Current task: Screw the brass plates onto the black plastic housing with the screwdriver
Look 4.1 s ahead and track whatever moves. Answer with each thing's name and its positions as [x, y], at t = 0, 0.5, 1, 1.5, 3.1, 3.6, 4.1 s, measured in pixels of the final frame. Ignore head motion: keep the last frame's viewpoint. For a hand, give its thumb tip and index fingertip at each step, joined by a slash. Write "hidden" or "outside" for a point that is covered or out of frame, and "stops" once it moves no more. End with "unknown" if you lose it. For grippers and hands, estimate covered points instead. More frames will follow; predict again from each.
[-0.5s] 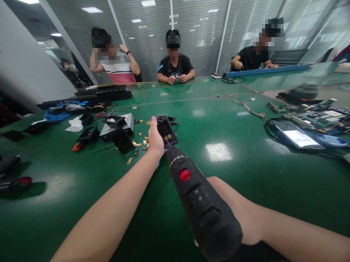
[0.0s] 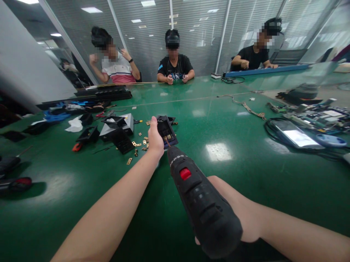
black cordless screwdriver with red switch: [201, 201] [200, 199] [199, 198] [199, 196] [199, 191] stops
right hand: outside/[200, 226] outside/[199, 220] [190, 261]/[201, 225] outside/[202, 223] [193, 260]/[205, 219] [195, 259]/[204, 214] [197, 260]/[204, 215]

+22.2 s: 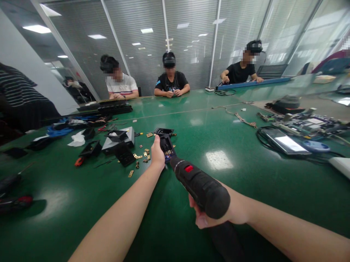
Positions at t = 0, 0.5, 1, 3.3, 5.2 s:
black cordless screwdriver with red switch: [201, 185] [202, 185] [202, 192] [206, 173] [204, 174]
right hand: [197, 250]/[198, 215] [196, 249]/[198, 215] outside/[196, 221] [202, 206]/[195, 187] [197, 209]/[183, 165]

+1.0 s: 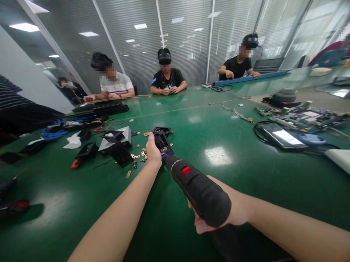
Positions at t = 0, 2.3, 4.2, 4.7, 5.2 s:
black cordless screwdriver with red switch: [200, 189] [204, 170] [202, 172] stops
right hand: outside/[194, 218] [200, 204]/[192, 185] [195, 207]/[181, 163] [194, 208]/[180, 167] [195, 208]/[180, 164]

